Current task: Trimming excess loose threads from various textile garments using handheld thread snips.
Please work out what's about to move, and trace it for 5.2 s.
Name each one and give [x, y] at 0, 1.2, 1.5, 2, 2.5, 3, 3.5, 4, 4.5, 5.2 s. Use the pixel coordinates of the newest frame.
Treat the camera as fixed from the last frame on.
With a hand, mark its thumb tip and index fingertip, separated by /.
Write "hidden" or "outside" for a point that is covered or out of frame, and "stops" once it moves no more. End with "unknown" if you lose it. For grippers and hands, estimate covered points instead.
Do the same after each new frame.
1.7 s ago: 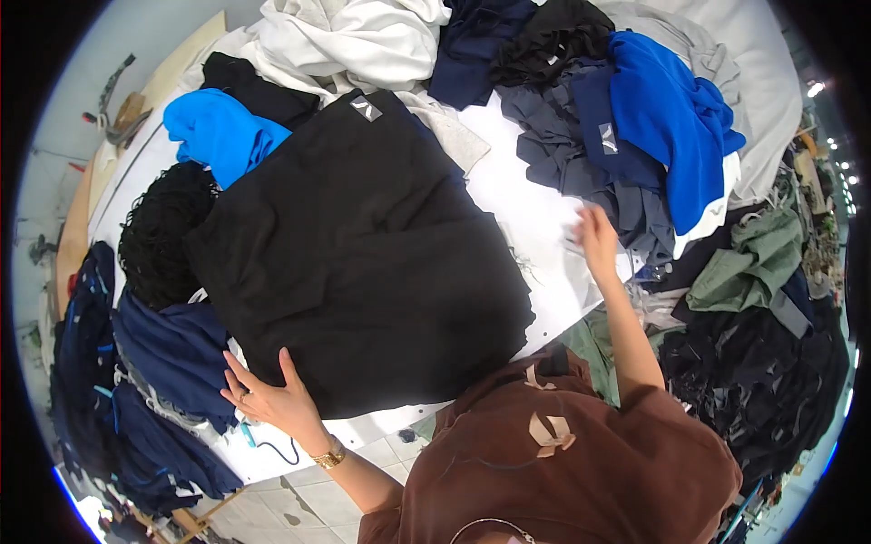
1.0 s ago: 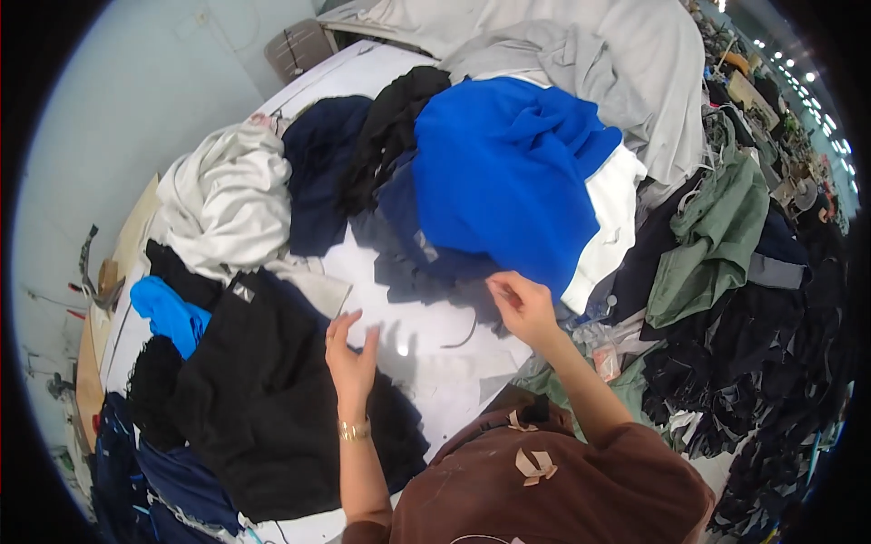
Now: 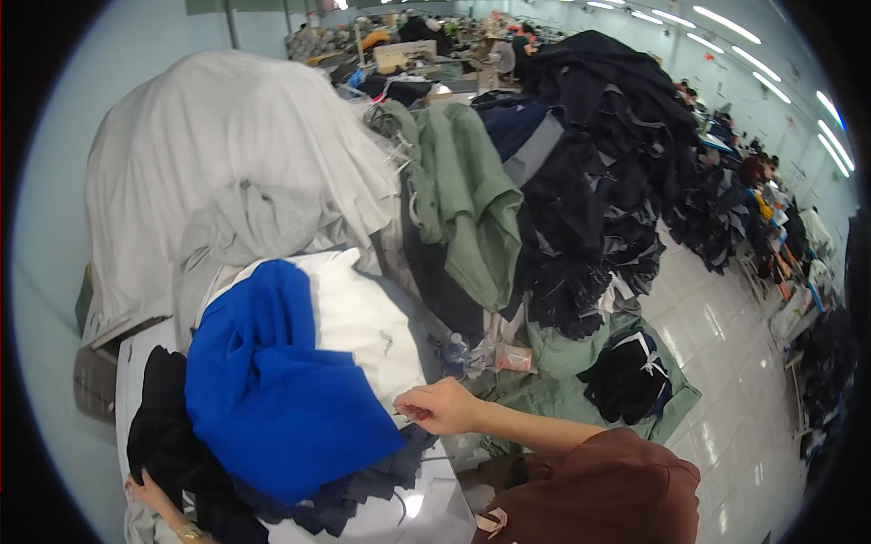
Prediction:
red-handled thread snips: [412, 411] outside outside [339, 527] outside outside outside [375, 489] [385, 496] [381, 498]
pile of black garments: [170, 449] outside outside stops
left hand: [138, 466]/[124, 470] outside outside outside outside outside unknown
right hand: [413, 417]/[401, 408] outside outside [346, 541]/[322, 531] outside outside unknown

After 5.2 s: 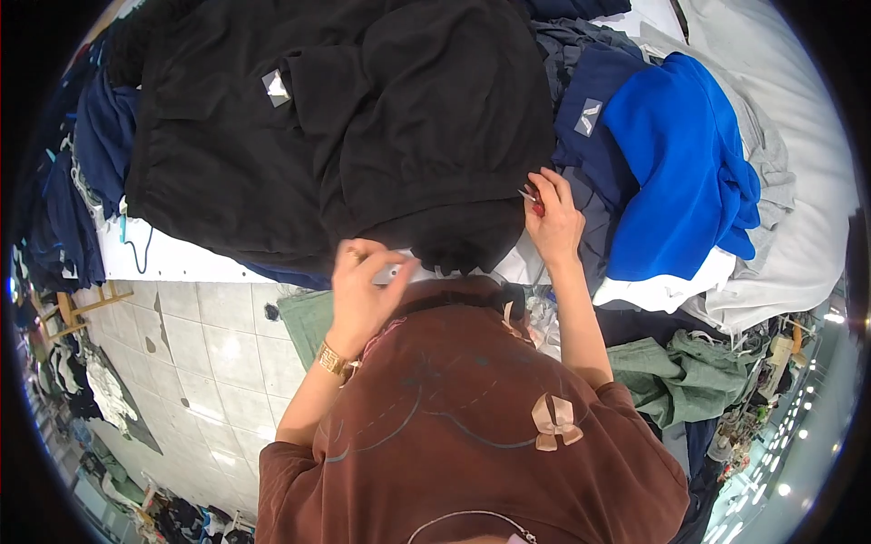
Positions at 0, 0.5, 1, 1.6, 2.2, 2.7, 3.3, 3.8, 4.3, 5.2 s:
red-handled thread snips: [532, 200] [475, 234] [460, 214] [455, 195] [459, 188] [453, 193] [446, 200] [516, 185] [549, 132] outside
black shorts with silver logo: [429, 129] [426, 125] [420, 108] [417, 99] [418, 102] [422, 96] [423, 95] [417, 99] [416, 97] [401, 50]
left hand: [407, 269]/[404, 254] [432, 228]/[451, 242] [400, 186]/[419, 189] [394, 193]/[413, 204] [428, 206]/[425, 209] [393, 188]/[417, 191] [400, 189]/[420, 208] [401, 211]/[406, 228] [424, 226]/[415, 209] [276, 24]/[276, 12]
right hand: [529, 197]/[530, 179] [478, 232]/[470, 210] [454, 215]/[447, 196] [434, 195]/[435, 188] [441, 191]/[445, 191] [458, 190]/[458, 188] [435, 208]/[456, 195] [482, 189]/[512, 180] [529, 128]/[542, 125] outside

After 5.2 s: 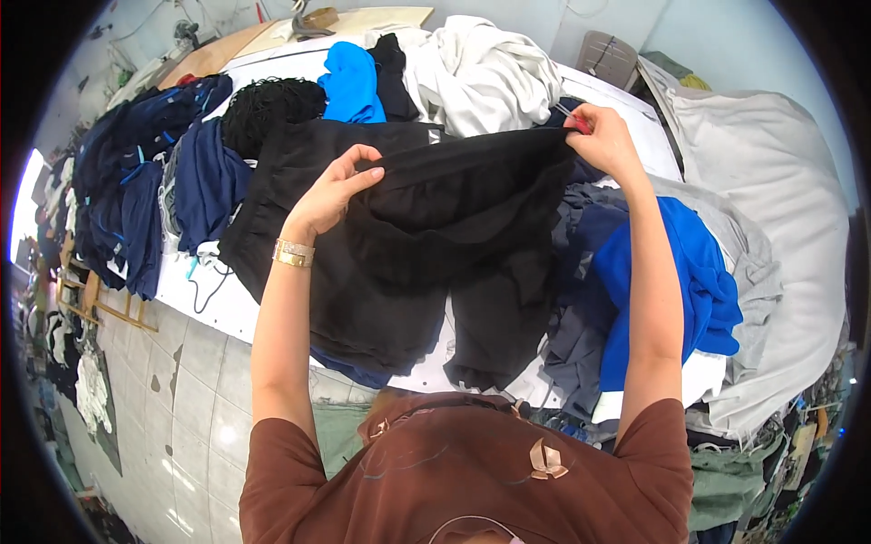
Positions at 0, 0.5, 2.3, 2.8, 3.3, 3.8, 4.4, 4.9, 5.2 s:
red-handled thread snips: [576, 120] [591, 121] [476, 242] [468, 243] [472, 243] [470, 279] [493, 247] [472, 246] [478, 244]
black shorts with silver logo: [456, 211] [461, 209] [440, 234] [438, 235] [441, 238] [442, 243] [448, 244] [445, 241] [441, 242]
left hand: [381, 171]/[380, 161] [377, 186]/[389, 184] [433, 204]/[424, 213] [443, 209]/[431, 217] [448, 212]/[433, 216] [445, 211]/[431, 217] [451, 211]/[441, 219] [451, 210]/[443, 222] [443, 203]/[438, 217]
right hand: [572, 135]/[574, 128] [585, 131]/[583, 124] [465, 255]/[482, 239] [463, 257]/[479, 244] [466, 257]/[484, 244] [471, 264]/[468, 255] [476, 250]/[483, 244] [469, 254]/[482, 248] [470, 256]/[487, 250]

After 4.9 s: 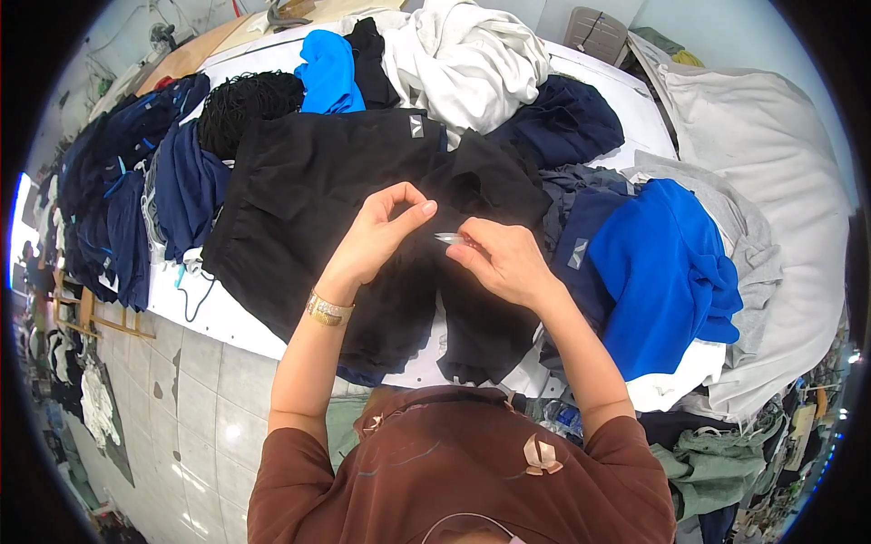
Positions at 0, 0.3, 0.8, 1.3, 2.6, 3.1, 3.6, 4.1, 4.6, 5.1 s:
red-handled thread snips: [457, 241] [464, 239] [447, 244] [455, 226] [454, 207] [451, 196] [530, 225] [547, 257] [500, 261] [479, 271]
black shorts with silver logo: [429, 238] [425, 238] [419, 239] [413, 242] [395, 241] [390, 250] [439, 259] [448, 247] [433, 277] [437, 277]
left hand: [434, 205]/[426, 217] [424, 197]/[420, 211] [419, 193]/[419, 207] [400, 180]/[410, 192] [379, 156]/[389, 167] [359, 152]/[371, 161] [394, 212]/[383, 233] [396, 232]/[400, 213] [421, 352]/[427, 341] [419, 333]/[435, 349]
right hand: [455, 250]/[468, 242] [456, 253]/[474, 244] [438, 255]/[463, 249] [427, 245]/[446, 239] [427, 224]/[443, 226] [429, 202]/[454, 220] [504, 223]/[498, 223] [520, 252]/[516, 249] [469, 266]/[484, 279] [457, 282]/[481, 291]

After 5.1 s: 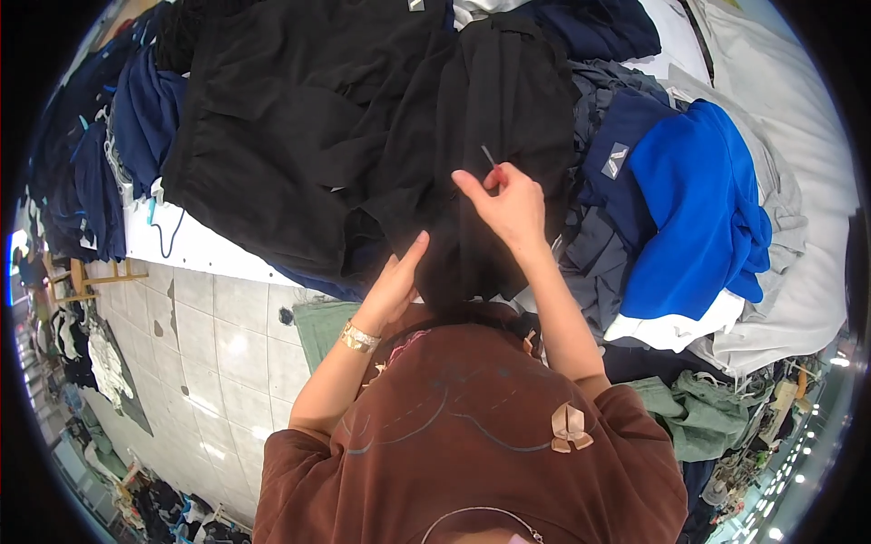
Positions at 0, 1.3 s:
red-handled thread snips: [494, 166] outside
black shorts with silver logo: [442, 170] [472, 98]
left hand: [420, 237]/[438, 254] [334, 175]/[306, 138]
right hand: [466, 178]/[495, 190] [657, 11]/outside

